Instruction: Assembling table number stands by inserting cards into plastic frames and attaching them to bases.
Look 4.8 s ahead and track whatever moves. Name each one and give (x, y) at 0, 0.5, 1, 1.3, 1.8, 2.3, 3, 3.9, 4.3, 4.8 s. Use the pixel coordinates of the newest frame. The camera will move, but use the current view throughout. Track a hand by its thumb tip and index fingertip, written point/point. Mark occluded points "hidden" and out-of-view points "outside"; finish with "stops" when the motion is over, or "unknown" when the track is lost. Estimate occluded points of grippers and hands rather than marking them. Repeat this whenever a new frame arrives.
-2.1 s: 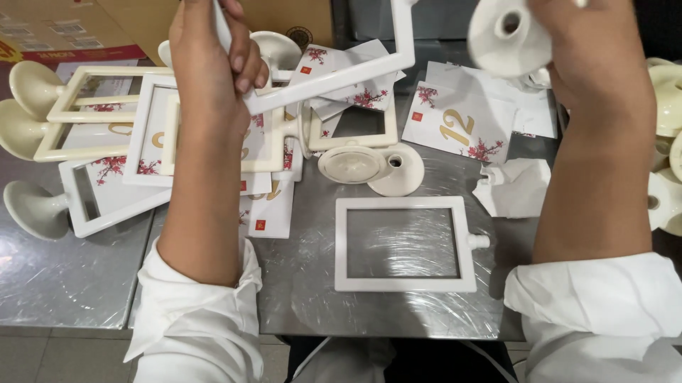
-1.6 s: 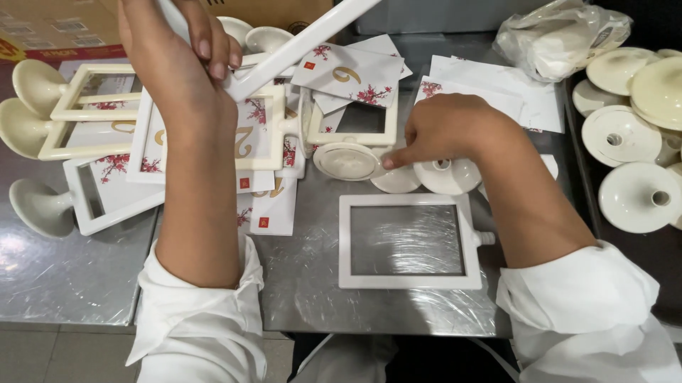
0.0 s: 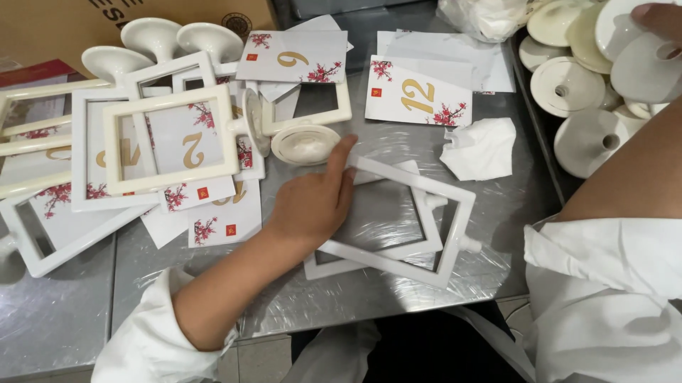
white plastic frame: (392, 220) (373, 212) (370, 209) (372, 194) (382, 143) (377, 167) (378, 191) (384, 184) (372, 185) (371, 187)
white plastic frame: (368, 221) (368, 221) (368, 221) (348, 208) (342, 158) (367, 165) (370, 185) (372, 179) (367, 181) (370, 194)
left hand: (348, 175)/(349, 142) (320, 187)/(315, 173) (332, 181)/(323, 168) (332, 168)/(326, 147) (300, 163)/(289, 136) (336, 176)/(331, 169) (340, 207)/(329, 212) (359, 258)/(345, 233) (359, 252)/(351, 231) (365, 267)/(336, 236)

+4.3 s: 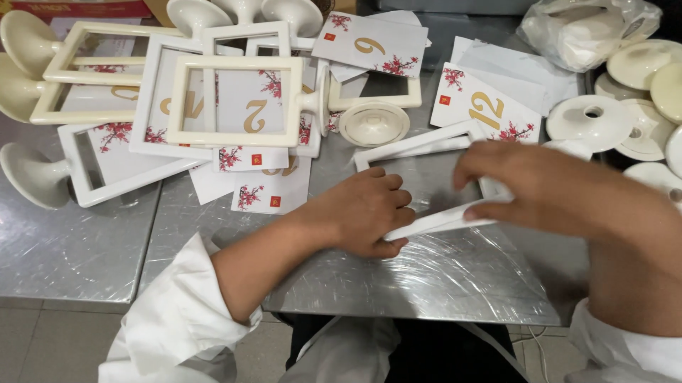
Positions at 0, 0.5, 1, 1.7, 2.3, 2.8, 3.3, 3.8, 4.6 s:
white plastic frame: (424, 179) (425, 191) (422, 195) (429, 189) stops
cream plastic frame: (375, 87) (375, 87) (363, 94) (435, 13) (425, 34) (430, 40) (416, 62) (418, 50) (418, 58)
cream round base: (374, 123) (374, 123) (370, 123) outside (576, 4) outside (557, 20) (574, 0) (588, 31)
crumpled white tissue: (565, 152) (559, 172) (591, 156) stops
left hand: (405, 244)/(398, 222) (413, 258)/(385, 224) (395, 198)/(383, 189) (390, 59)/(346, 25) (353, 54)/(363, 54) (340, 47)/(360, 52) (330, 54)/(354, 70) (324, 45)/(351, 64) (328, 48)/(353, 65)
right hand: (471, 221)/(463, 198) (562, 165)/(544, 149) (382, 124)/(383, 106) outside outside outside outside (543, 25)/outside (582, 78)/(578, 1)

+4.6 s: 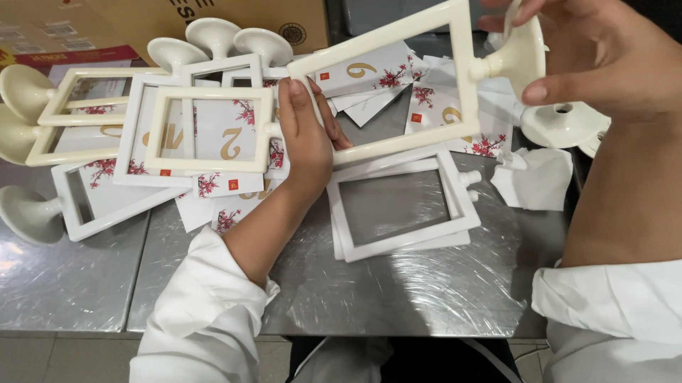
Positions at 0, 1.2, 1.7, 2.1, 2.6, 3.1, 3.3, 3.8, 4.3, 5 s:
cream plastic frame: (384, 83) (408, 79) (390, 84) (406, 106) (411, 113) (433, 157) (413, 190) (409, 205) (394, 214) (394, 214)
cream round base: (522, 55) (547, 24) outside outside (639, 99) stops
cream plastic frame: (209, 129) (209, 129) (209, 129) (209, 129) (209, 129) (209, 129) (209, 129) (209, 129) (209, 129) (289, 149)
white round base: (292, 126) (292, 126) (292, 126) (292, 126) (292, 126) (292, 126) (292, 126) (292, 126) (320, 122) (371, 114)
left hand: (291, 83)/(320, 95) (304, 84)/(331, 97) (301, 84)/(326, 93) (336, 85)/(342, 94) (332, 92)/(348, 100) (351, 92)/(330, 69) (400, 135)/(381, 102) (384, 171)/(389, 153) (319, 110)/(281, 88) (375, 111)/(369, 62)
right hand: (532, 95)/(520, 24) (521, 63)/(515, 5) (646, 20)/(664, 27) unknown

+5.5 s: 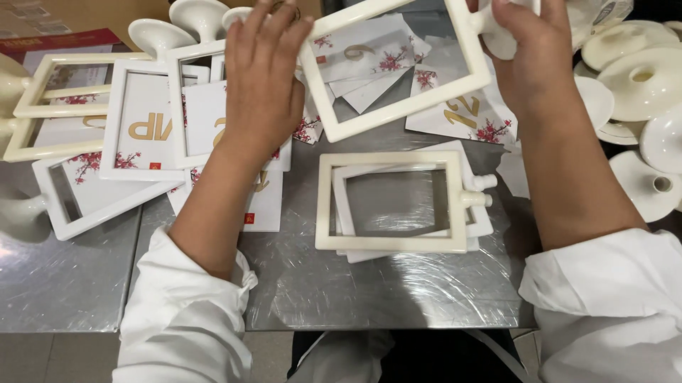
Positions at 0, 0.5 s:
cream plastic frame: (394, 62) (390, 84)
white round base: (506, 21) (489, 34)
clear plastic sheet: (394, 62) (391, 84)
left hand: (285, 82)/(306, 21) (363, 121)/(362, 93)
right hand: (493, 12)/outside outside

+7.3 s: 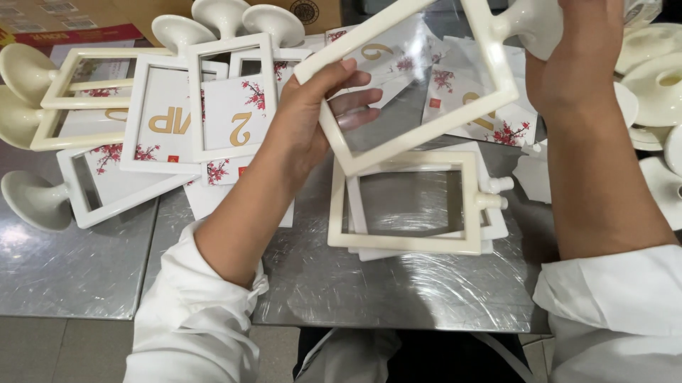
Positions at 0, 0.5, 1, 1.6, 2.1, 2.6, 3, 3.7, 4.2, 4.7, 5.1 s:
cream plastic frame: (405, 80) (413, 99) (381, 79) (385, 52) (434, 74) (394, 83) (363, 52) (393, 77) (351, 44) (352, 62) (363, 70)
white round base: (538, 21) (479, 14) (418, 7) hidden hidden (517, 49) (506, 30) (533, 19) outside outside outside
clear plastic sheet: (405, 80) (413, 99) (387, 79) hidden hidden hidden hidden hidden hidden hidden hidden
left hand: (353, 66)/(344, 66) (377, 101)/(385, 95) (360, 68)/(372, 66) (332, 52)/(362, 36) (380, 101)/(379, 56) (383, 158)/(335, 138) (285, 58)/(274, 98) (257, 46)/(301, 18) (256, 29)/(294, 64) (274, 33)/(304, 62) (289, 37)/(317, 64)

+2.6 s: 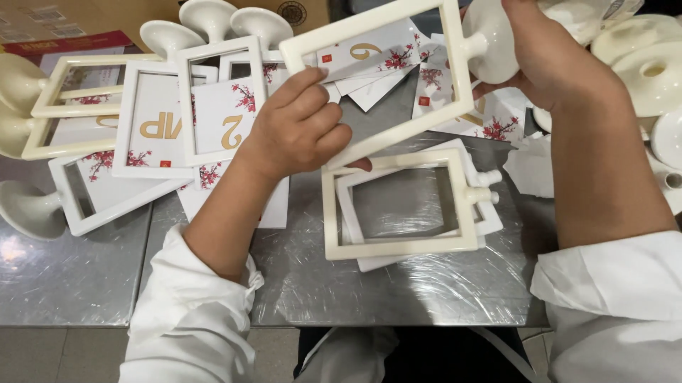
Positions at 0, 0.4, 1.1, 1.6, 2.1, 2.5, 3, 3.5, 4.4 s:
cream plastic frame: (378, 80) (345, 50) (377, 74) (334, 42) (338, 61) (349, 68) (366, 80) (397, 181) (410, 184)
white round base: (490, 40) (474, 21) (502, 10) outside outside outside outside hidden hidden
left hand: (370, 154)/(322, 136) (268, 57)/(261, 98) (240, 46)/(285, 19) (241, 30)/(280, 65) (259, 34)/(291, 62) (274, 37)/(304, 63) (277, 48)/(316, 73) (241, 60)/(233, 73) (281, 86)/(256, 76)
right hand: outside/(450, 39) outside/(457, 19) outside/(473, 7) outside outside outside (421, 41)/(421, 2) (406, 129)/(404, 123) (420, 144)/(417, 126)

